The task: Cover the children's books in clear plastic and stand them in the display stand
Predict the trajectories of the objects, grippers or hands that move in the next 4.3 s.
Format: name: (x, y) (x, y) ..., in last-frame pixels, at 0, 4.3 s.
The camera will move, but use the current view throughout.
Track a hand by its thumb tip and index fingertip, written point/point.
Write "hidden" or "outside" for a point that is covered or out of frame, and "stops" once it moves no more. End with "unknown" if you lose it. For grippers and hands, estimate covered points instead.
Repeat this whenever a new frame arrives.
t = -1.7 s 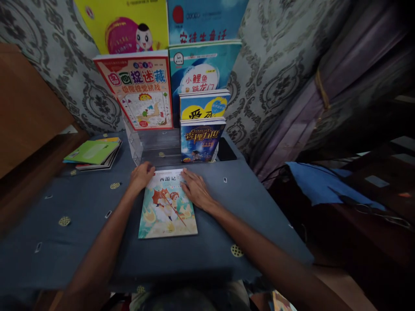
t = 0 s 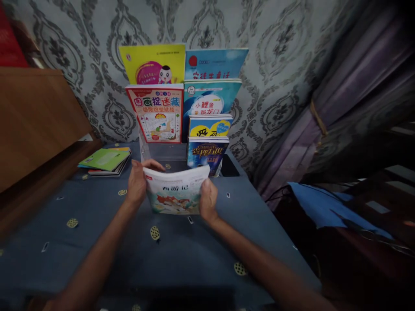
Journey to the West picture book: (175, 192) (157, 113)
right hand: (207, 180)/(194, 188) (180, 114)/(178, 111)

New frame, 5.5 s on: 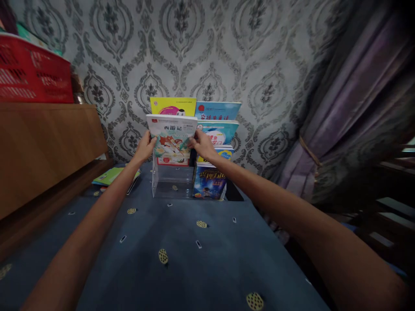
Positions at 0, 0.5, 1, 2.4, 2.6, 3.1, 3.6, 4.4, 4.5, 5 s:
Journey to the West picture book: (173, 136) (173, 145) stops
small green book with guitar boy cover: (111, 175) (111, 175) (111, 175) (111, 175) (111, 175) (119, 175) (127, 198) (159, 238) (166, 244) (179, 249)
right hand: (189, 137)/(188, 134) (194, 135)/(192, 120) (194, 136)/(190, 125) (166, 229)/(163, 227) (169, 230)/(164, 229) (169, 232)/(164, 232) (173, 226)/(165, 224) (175, 221)/(169, 217) (176, 222)/(170, 218) (179, 221)/(174, 216)

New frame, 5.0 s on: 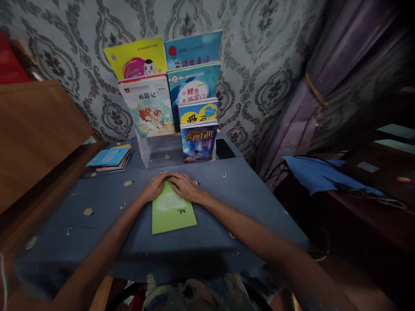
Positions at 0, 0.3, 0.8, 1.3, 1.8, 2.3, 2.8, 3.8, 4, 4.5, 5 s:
small green book with guitar boy cover: (172, 206) (173, 202) (173, 202) (173, 202) (173, 202) (173, 202) (173, 202) (170, 201) (170, 201) (157, 192) (160, 192)
left hand: (164, 181)/(172, 175) (164, 178)/(170, 176) (159, 176)/(165, 174) (166, 182)/(170, 181) (177, 188)/(180, 186) (176, 188)/(180, 185) (175, 187)/(181, 184) (165, 184)/(168, 186) (178, 180)/(176, 183) (182, 184)/(177, 182) (179, 180)/(176, 185)
right hand: (171, 185)/(167, 181) (177, 179)/(173, 176) (183, 180)/(180, 174) (183, 180)/(181, 175) (182, 187)/(178, 178) (186, 221)/(175, 204) (186, 226)/(178, 208) (185, 227)/(179, 208) (180, 228)/(175, 210) (174, 215)/(176, 220) (194, 177)/(188, 172)

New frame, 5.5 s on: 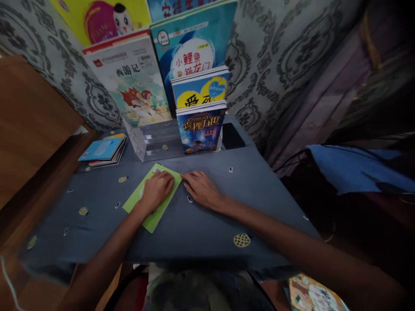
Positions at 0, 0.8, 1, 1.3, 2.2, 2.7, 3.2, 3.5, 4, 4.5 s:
small green book with guitar boy cover: (152, 195) (161, 188) (161, 188) (161, 188) (160, 192) (162, 236) (163, 178) (171, 194) stops
left hand: (171, 179)/(171, 181) (168, 210)/(169, 199) (172, 213)/(174, 203) (171, 210)/(172, 206) (157, 232)/(153, 201) (133, 269)/(147, 257) (131, 185)/(141, 182) (148, 189)/(151, 186) (158, 179)/(161, 173) (187, 173)/(181, 173)
right hand: (185, 183)/(179, 180) (172, 171)/(170, 163) (172, 171)/(169, 164) (176, 184)/(170, 175) (182, 227)/(175, 211) (192, 276)/(180, 265) (179, 197)/(178, 198) (188, 187)/(192, 194) (190, 173)/(183, 166) (194, 165)/(188, 157)

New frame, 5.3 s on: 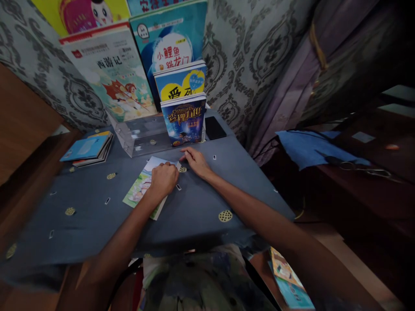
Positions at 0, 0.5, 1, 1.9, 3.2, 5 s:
left hand: (175, 168)/(173, 172) (176, 171)/(174, 172) (162, 173)/(162, 166) (162, 202)/(166, 197) (147, 169)/(149, 162) unknown
right hand: (184, 152)/(177, 151) (178, 161)/(171, 160) (170, 160)/(163, 159) (171, 175)/(163, 172) (161, 167)/(159, 158) (158, 189)/(161, 170)

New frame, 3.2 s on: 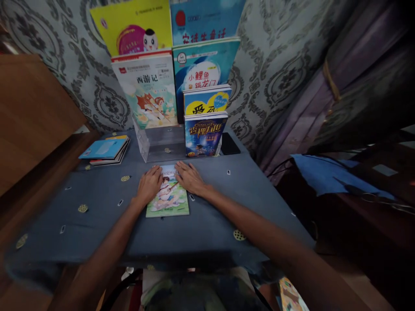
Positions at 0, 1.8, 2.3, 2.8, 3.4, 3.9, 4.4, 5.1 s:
small green book with guitar boy cover: (167, 191) (166, 189) (159, 174) (166, 174) (164, 173) (160, 164) (145, 124) (152, 122)
right hand: (175, 175)/(173, 166) (172, 197)/(176, 178) (176, 172)/(172, 168) (184, 175)/(180, 174) (181, 172)/(177, 163) (179, 167)/(176, 165) (170, 126)/(164, 123) (169, 132)/(167, 115)

